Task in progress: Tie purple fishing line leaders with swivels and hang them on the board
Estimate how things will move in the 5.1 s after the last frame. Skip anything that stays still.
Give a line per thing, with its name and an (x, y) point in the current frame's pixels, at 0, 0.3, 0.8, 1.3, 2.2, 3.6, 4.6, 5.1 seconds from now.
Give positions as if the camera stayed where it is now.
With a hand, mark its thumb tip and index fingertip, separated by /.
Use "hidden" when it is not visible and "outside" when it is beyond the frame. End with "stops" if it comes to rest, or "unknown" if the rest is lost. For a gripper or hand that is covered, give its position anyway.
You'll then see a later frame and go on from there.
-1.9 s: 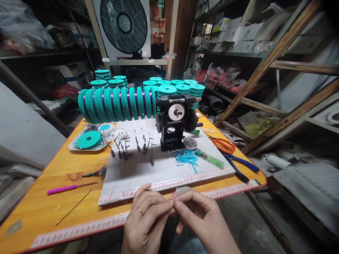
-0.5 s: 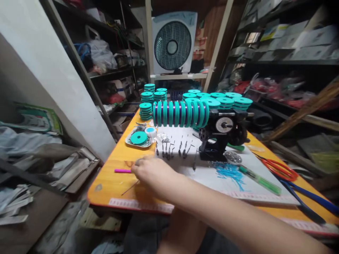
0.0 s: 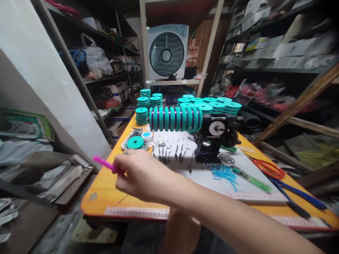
pink-handled hook tool: (112, 167) (248, 170) (245, 196) (243, 194) (239, 194) (240, 194) (240, 197) (238, 194)
left hand: (207, 196)/(205, 188) (203, 199)/(206, 205) (202, 199)/(208, 200) (200, 200)/(206, 201) (200, 201)/(206, 203) (203, 197)/(206, 200) stops
right hand: (123, 177)/(121, 175) (227, 172)/(227, 173) (229, 192)/(227, 198) (226, 192)/(226, 199) (222, 192)/(223, 199) (220, 196)/(223, 200) (217, 198)/(222, 203) (221, 194)/(221, 201)

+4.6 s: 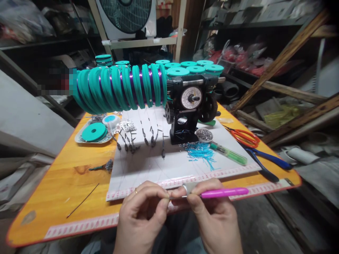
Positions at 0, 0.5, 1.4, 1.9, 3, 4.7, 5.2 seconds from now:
pink-handled hook tool: (213, 193) (209, 187) (210, 187) (210, 188) (230, 177) (73, 200) (73, 200)
left hand: (167, 197)/(170, 201) (167, 194)/(170, 199) (165, 193)/(167, 200) (165, 194)/(167, 199) (162, 195)/(167, 201) (164, 194)/(170, 205) (179, 202)/(185, 215)
right hand: (187, 192)/(191, 197) (191, 186)/(192, 192) (191, 186)/(194, 191) (188, 188)/(191, 194) (202, 180)/(203, 186) (143, 187)/(133, 172) (183, 202)/(177, 203)

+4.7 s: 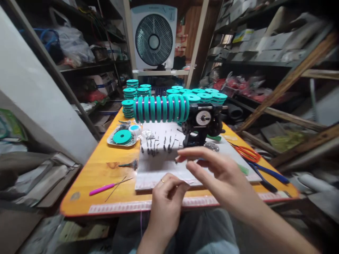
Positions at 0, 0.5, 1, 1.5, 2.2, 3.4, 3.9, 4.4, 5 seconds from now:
purple fishing line leader with swivel: (188, 185) (192, 186) (189, 191) (191, 189) (194, 188) (202, 194) stops
left hand: (186, 183)/(190, 192) (198, 188)/(202, 199) (193, 194)/(199, 201) (196, 194)/(201, 200) (195, 189)/(197, 196) (197, 195)/(202, 198) (196, 195)/(202, 198) stops
right hand: (183, 164)/(175, 157) (201, 189)/(196, 188) unknown

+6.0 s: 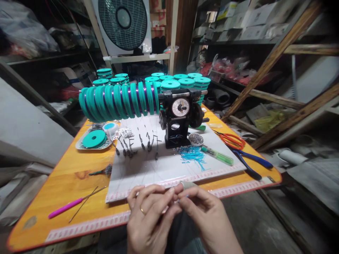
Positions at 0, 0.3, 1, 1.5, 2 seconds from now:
purple fishing line leader with swivel: (177, 199) (175, 202) (178, 208) (177, 206) (175, 204)
left hand: (170, 202)/(174, 193) (165, 203)/(171, 207) (166, 207)/(174, 215) (166, 207)/(176, 211) (166, 207)/(172, 210)
right hand: (178, 198)/(179, 200) (178, 200)/(177, 200) (180, 205)/(180, 208) stops

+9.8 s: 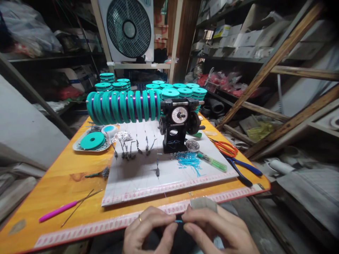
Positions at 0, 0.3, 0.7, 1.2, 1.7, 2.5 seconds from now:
purple fishing line leader with swivel: hidden (173, 214) (143, 192) (143, 192) (148, 191) (146, 191)

